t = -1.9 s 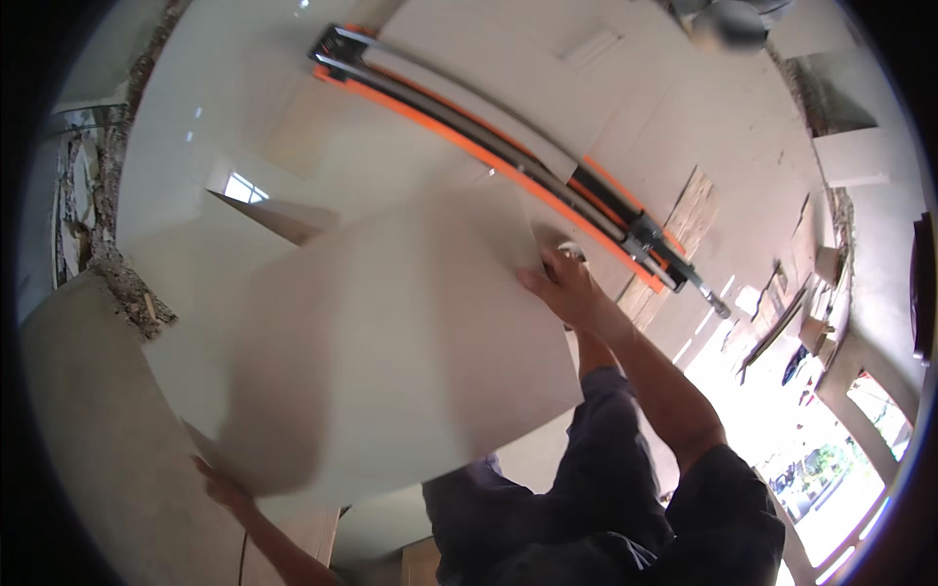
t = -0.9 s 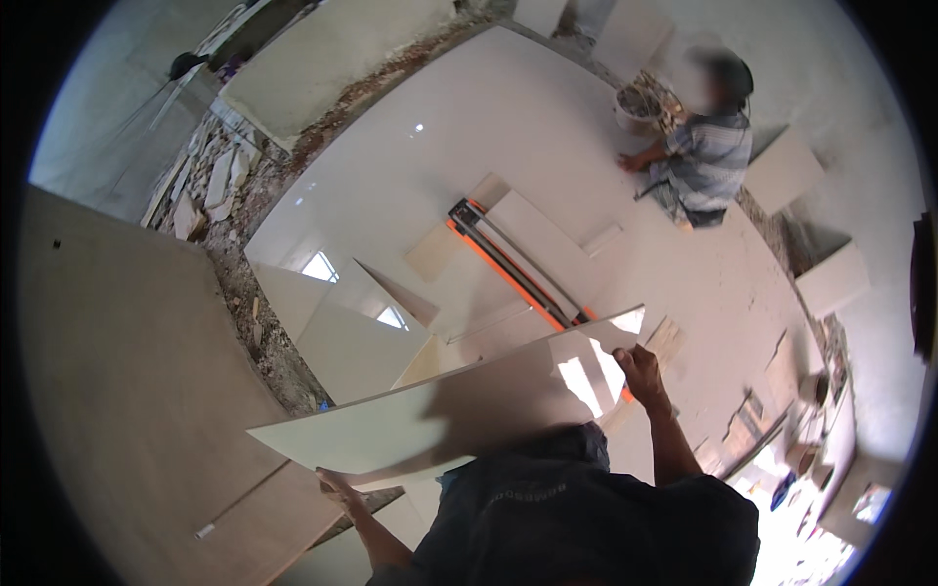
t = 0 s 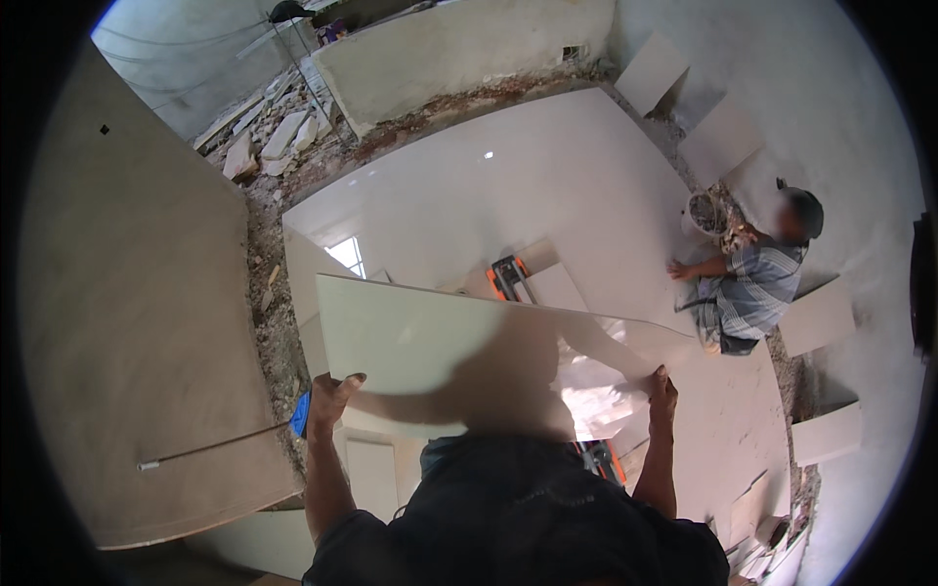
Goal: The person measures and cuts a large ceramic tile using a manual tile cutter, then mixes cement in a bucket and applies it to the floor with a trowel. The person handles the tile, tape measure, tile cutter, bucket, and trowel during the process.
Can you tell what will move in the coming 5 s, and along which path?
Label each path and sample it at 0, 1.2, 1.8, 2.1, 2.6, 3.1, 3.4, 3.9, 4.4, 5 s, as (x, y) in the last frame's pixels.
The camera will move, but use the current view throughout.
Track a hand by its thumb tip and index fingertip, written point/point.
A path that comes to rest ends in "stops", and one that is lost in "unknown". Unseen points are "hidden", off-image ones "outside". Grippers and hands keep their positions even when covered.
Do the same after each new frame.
wide cut beige ceramic tile: (491, 366) (414, 94) (408, 72) (414, 73) (419, 75) (421, 77) (421, 78) (422, 79) (413, 70) (391, 80)
left hand: (362, 380)/(350, 381) (389, 75)/(391, 83) (390, 60)/(393, 66) (399, 58)/(401, 66) (403, 62)/(405, 70) (408, 63)/(409, 71) (409, 63)/(410, 73) (411, 62)/(413, 71) (380, 58)/(385, 65) (338, 73)/(343, 81)
right hand: (663, 368)/(650, 375) (463, 124)/(463, 144) (429, 93)/(429, 107) (434, 92)/(433, 105) (438, 90)/(433, 101) (442, 92)/(439, 103) (442, 93)/(438, 105) (441, 99)/(441, 108) (437, 82)/(429, 90) (406, 86)/(406, 97)

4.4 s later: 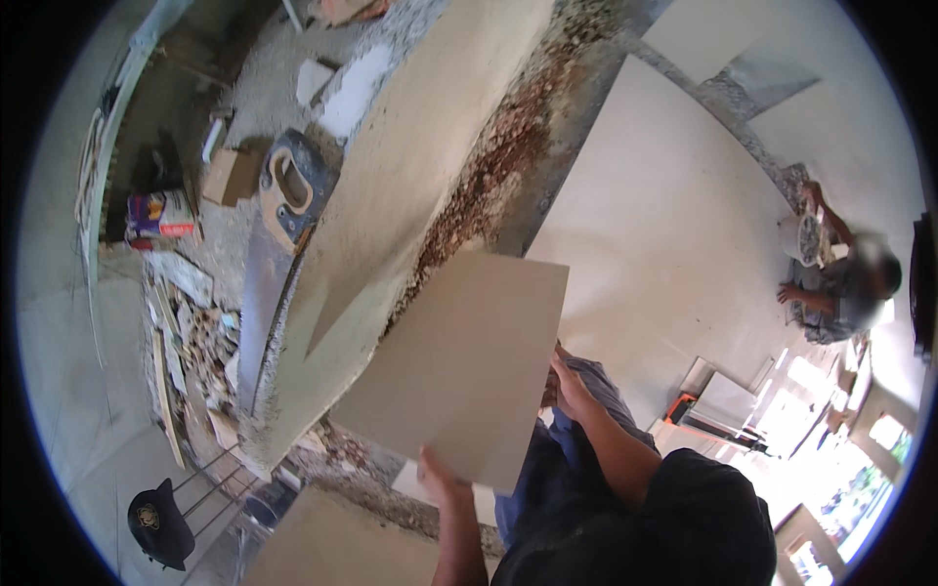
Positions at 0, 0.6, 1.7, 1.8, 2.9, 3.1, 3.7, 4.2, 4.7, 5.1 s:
wide cut beige ceramic tile: (466, 366) (503, 460) (623, 459) (622, 463) (686, 555) (690, 553) (719, 572) (723, 564) (717, 578) outside
left hand: (423, 446)/(438, 436) (430, 540)/(444, 527) (536, 432)/(528, 426) (548, 429)/(540, 424) (731, 522)/(721, 513) (734, 520)/(725, 512) (760, 541)/(754, 536) (760, 538)/(756, 532) (752, 556)/(750, 552) (716, 585)/(715, 580)
right hand: (547, 364)/(533, 373) (540, 446)/(536, 440) (634, 493)/(618, 482) (632, 496)/(617, 485) (665, 576)/(666, 568) (670, 573)/(670, 566) outside/(704, 584) (713, 577)/(714, 572) outside/(715, 581) outside

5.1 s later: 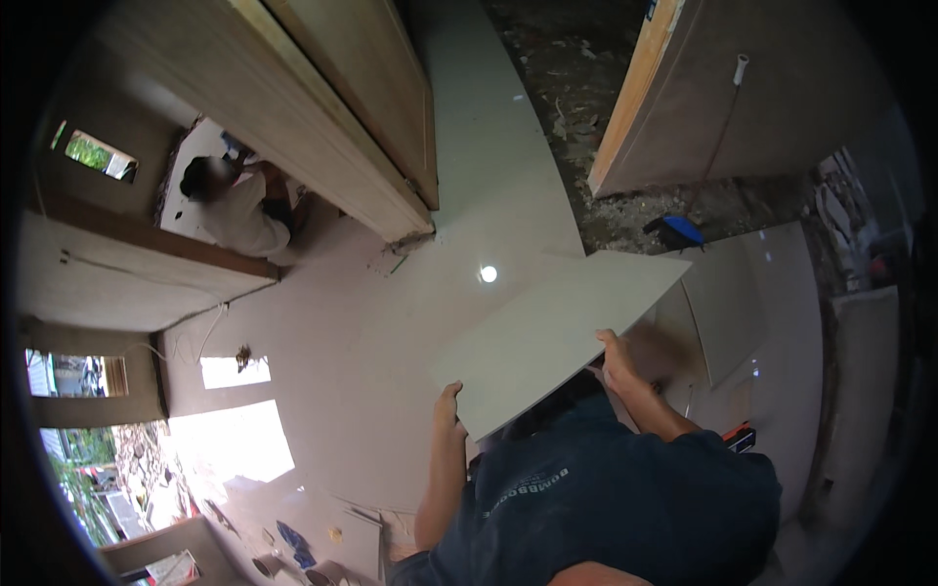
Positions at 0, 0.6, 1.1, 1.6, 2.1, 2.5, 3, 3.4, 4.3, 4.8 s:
wide cut beige ceramic tile: (545, 337) (524, 189) (501, 95) (517, 36) outside (618, 3) (699, 16) (741, 46) (759, 113) (764, 114)
left hand: (460, 383)/(468, 383) (460, 195)/(463, 207) (458, 96)/(464, 103) (479, 28)/(482, 33) outside/(523, 1) outside/(597, 0) (689, 20)/(685, 22) (735, 53)/(727, 54) (752, 134)/(748, 133) (766, 134)/(759, 135)
right hand: (600, 333)/(593, 339) (588, 253)/(582, 255) (545, 172)/(540, 176) (537, 103)/(527, 110) (570, 57)/(564, 62) (619, 53)/(614, 57) (618, 95)/(604, 93) (591, 65)/(578, 60) (606, 34)/(594, 28) (596, 31)/(585, 25)

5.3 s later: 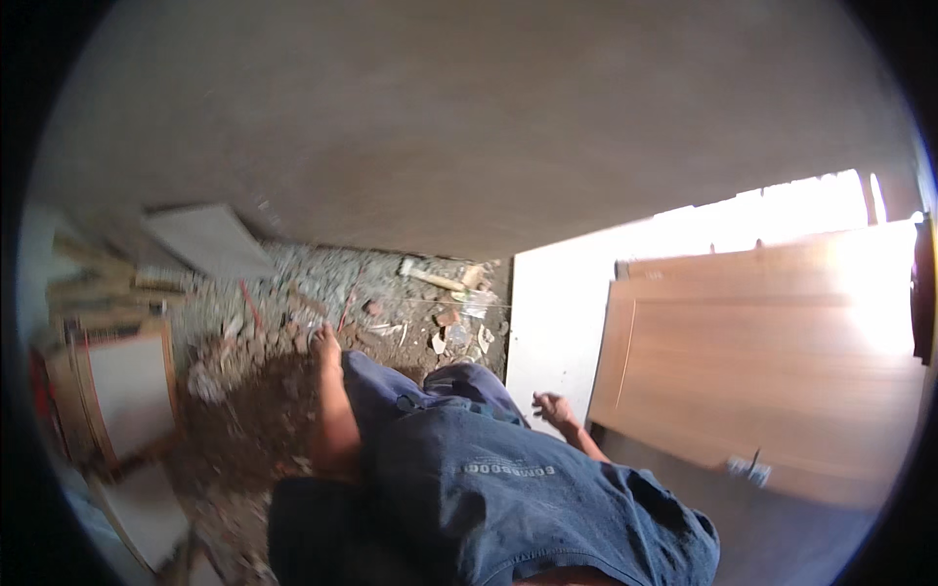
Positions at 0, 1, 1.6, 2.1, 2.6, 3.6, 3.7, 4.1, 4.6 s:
left hand: (322, 315)/(319, 322) (559, 155)/(519, 150) (562, 228)/(547, 236) (576, 156)/(567, 161) (549, 73)/(542, 72) (576, 92)/(575, 104) (554, 65)/(552, 75) outside/(507, 2) outside
right hand: (538, 396)/(537, 404) (654, 268)/(644, 275) (672, 255)/(672, 259) (667, 115)/(663, 121) (655, 106)/(655, 110) (586, 16)/(584, 18) (581, 15)/(581, 21) (564, 11)/(564, 18) (511, 21)/(512, 28)

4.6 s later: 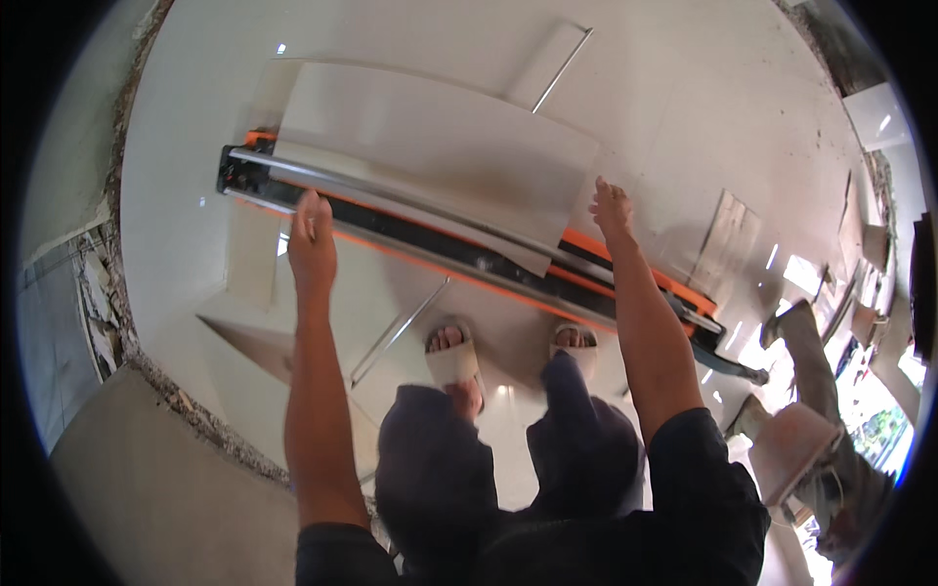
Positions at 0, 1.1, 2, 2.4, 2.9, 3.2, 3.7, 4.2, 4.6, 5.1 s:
narrow cut beige ceramic tile: (432, 154) (424, 125) (500, 99) (322, 195) (289, 458) (361, 487) (432, 509) (424, 500) (420, 493) (415, 489)
left hand: (324, 206)/(312, 197) (421, 147)/(394, 175) (466, 97)/(479, 117) (265, 362)/(284, 336) (339, 505)/(345, 483) (404, 498)/(406, 480) (466, 505)/(465, 498) (463, 498)/(460, 489) (463, 496)/(464, 489) (459, 499)/(468, 491)
right hand: (600, 180)/(596, 197) (596, 104)/(584, 126) (698, 93)/(678, 96) outside (181, 351)/(203, 286) (268, 453)/(268, 411) (366, 494)/(372, 474) (367, 491)/(373, 475) (377, 493)/(378, 480) (370, 475)/(365, 456)

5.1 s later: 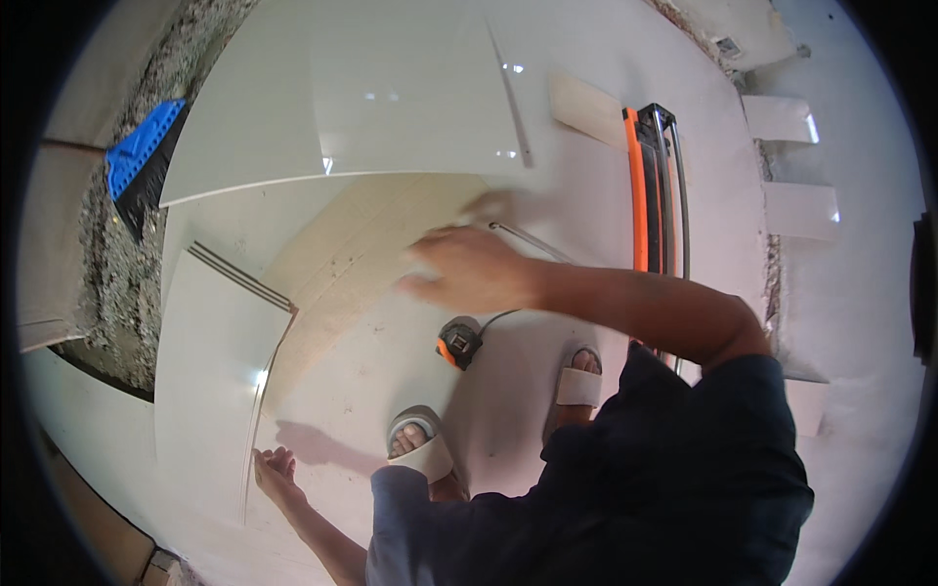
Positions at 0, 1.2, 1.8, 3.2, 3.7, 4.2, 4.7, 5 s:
large square beige ceramic tile: (352, 88) (352, 88) (352, 88) (352, 88) (366, 98) (417, 129) (511, 223) (542, 251)
left hand: (249, 448)/(267, 451) (532, 246)/(526, 238) (558, 186)/(553, 170) (451, 111)/(450, 88) (165, 153)/(164, 169) (171, 205)/(171, 236) (246, 235)/(262, 269) (306, 234)/(307, 258)
right hand: (406, 283)/(421, 261) (580, 369)/(565, 376) (570, 371)/(556, 383) (610, 265)/(598, 283) (489, 96)/(495, 120) (578, 162)/(566, 200) (630, 299)/(604, 322) (641, 327)/(616, 340)

